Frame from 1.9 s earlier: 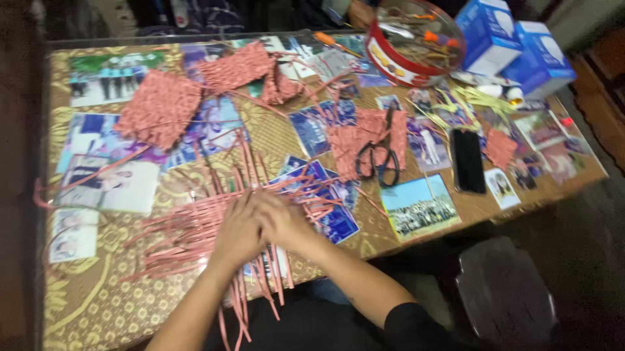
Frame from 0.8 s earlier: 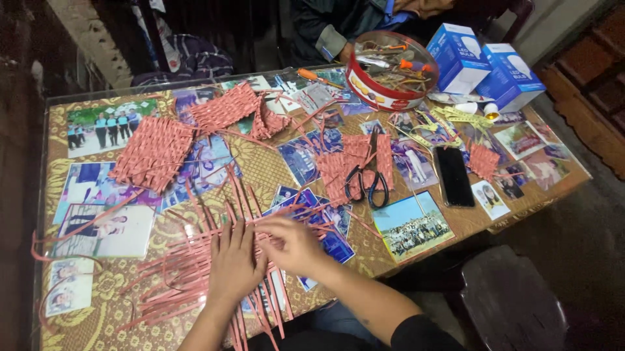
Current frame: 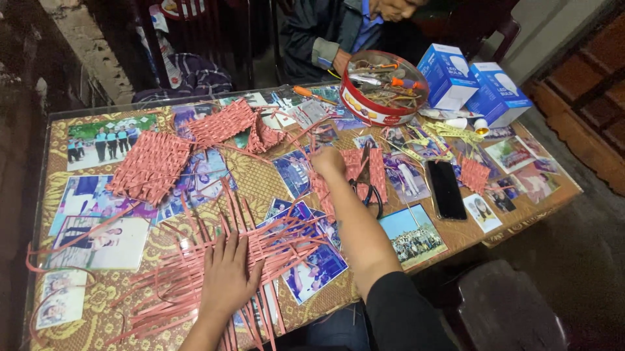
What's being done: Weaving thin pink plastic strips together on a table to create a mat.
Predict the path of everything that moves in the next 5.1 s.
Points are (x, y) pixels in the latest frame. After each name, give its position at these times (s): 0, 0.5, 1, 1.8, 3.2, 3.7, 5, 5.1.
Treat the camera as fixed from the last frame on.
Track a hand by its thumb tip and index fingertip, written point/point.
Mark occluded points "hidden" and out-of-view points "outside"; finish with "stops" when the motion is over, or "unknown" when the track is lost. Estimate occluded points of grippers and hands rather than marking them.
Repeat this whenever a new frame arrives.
thin pink plastic strip: (313, 143) (302, 149) (234, 206) (357, 201) hidden hidden hidden hidden
black scissors: (367, 185) (367, 185) (367, 185) (367, 185) (395, 189) (390, 191) stops
flat pink woven piece: (355, 173) (355, 173) (355, 173) (355, 173) (370, 174) stops
right hand: (309, 156)/(312, 162) (299, 151)/(299, 147) (237, 205)/(234, 202) (368, 200)/(365, 204) (341, 207)/(362, 180) (327, 175)/(322, 170) (307, 152)/(302, 151) (311, 146)/(303, 143)

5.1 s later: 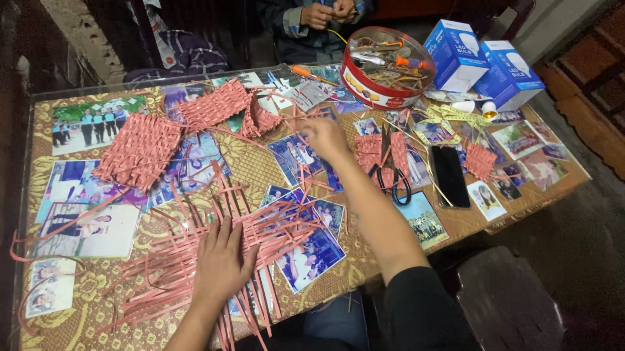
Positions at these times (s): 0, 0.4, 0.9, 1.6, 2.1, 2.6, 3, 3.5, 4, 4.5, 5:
thin pink plastic strip: (296, 132) (299, 155) (339, 207) (313, 235) (278, 269) (280, 267) (253, 269) (240, 269) (245, 236) (249, 223) (256, 218)
left hand: (257, 246)/(239, 222) (259, 247)/(241, 225) (258, 251)/(252, 228) (250, 258)/(244, 230) (275, 280)/(286, 279) (276, 292)/(275, 304) (229, 287)/(231, 273) (232, 278)/(231, 279) (230, 234)/(229, 227) (244, 238)/(242, 224) (244, 237)/(239, 225)
right hand: (306, 130)/(298, 128) (294, 154)/(304, 141) (359, 185)/(378, 170) (340, 227)/(356, 221) (278, 262)/(278, 256) (293, 254)/(288, 255) (303, 257)/(308, 245) (255, 270)/(244, 266) (267, 260)/(246, 253) (213, 300)/(192, 294) (276, 208)/(270, 208)

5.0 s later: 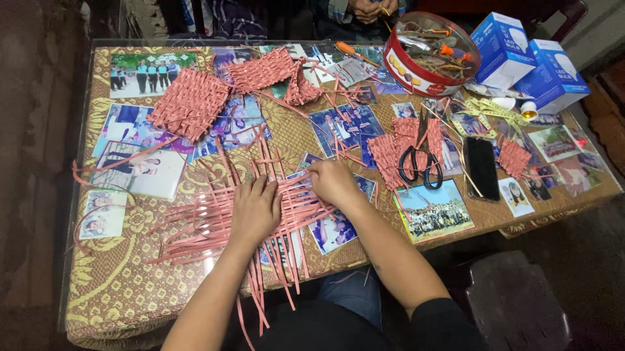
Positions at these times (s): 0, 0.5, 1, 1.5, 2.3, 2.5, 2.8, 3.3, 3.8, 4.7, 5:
thin pink plastic strip: (293, 179) (293, 180) (291, 181) (292, 179) (292, 180) (291, 180) (286, 179) (277, 179) (274, 180) stops
left hand: (281, 195)/(276, 185) (282, 196)/(276, 185) (282, 196)/(276, 187) (283, 198)/(276, 187) (284, 198)/(277, 187) (283, 198)/(277, 187) (283, 198)/(273, 186) (284, 196)/(264, 180) (277, 195)/(266, 183) (264, 185)/(261, 177) (260, 181)/(255, 178)
right hand: (314, 173)/(306, 173) (301, 168)/(303, 167) (300, 169)/(299, 167) (299, 172)/(297, 173) (303, 174)/(302, 176) (299, 174)/(298, 175) (295, 170)/(292, 172) (283, 176)/(289, 172) (282, 173)/(284, 174) (279, 181)/(278, 178) (279, 182)/(279, 177)

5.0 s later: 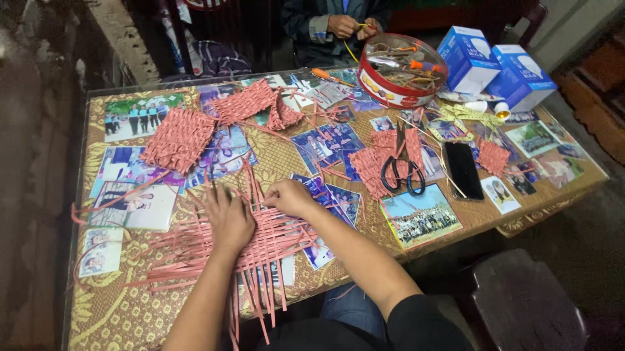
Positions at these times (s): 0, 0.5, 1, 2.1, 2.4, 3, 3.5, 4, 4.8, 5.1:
thin pink plastic strip: (259, 205) (242, 201) (249, 205) (253, 206) (263, 207) (259, 206) (247, 209) (243, 211) stops
left hand: (247, 205)/(243, 202) (246, 208)/(239, 199) (240, 211)/(242, 206) (245, 209)/(242, 210) (242, 207)/(238, 210) (235, 211)/(231, 211) (236, 209)/(231, 213) (236, 209)/(233, 211) (241, 208)/(240, 205) (243, 215)/(245, 206)
right hand: (265, 204)/(265, 199) (238, 207)/(237, 204) (262, 205)/(263, 208) (257, 204)/(254, 206) (280, 204)/(278, 203) (273, 202)/(271, 204) (249, 211)/(247, 211) (244, 212)/(244, 208) (252, 212)/(248, 210) (252, 213)/(249, 212)

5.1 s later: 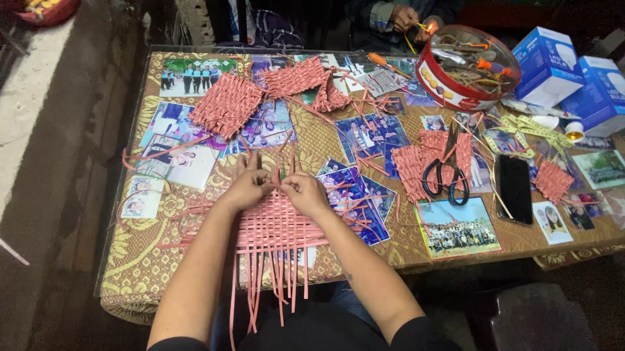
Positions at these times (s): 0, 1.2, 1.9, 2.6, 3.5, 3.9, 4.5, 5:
left hand: (275, 188)/(278, 180) (274, 191)/(269, 186) (255, 187)/(259, 177) (270, 191)/(268, 188) (257, 193)/(257, 195) stops

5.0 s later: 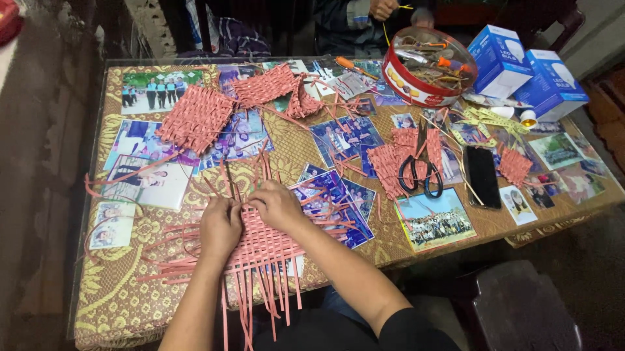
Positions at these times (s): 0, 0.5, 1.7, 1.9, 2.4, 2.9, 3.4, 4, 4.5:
left hand: (240, 207)/(238, 210) (231, 211)/(227, 209) (230, 187)/(229, 184) (240, 188)/(240, 184) (233, 185)/(238, 181) (225, 188)/(228, 191) (218, 186)/(222, 190) (240, 198)/(218, 177) (221, 205)/(196, 191)

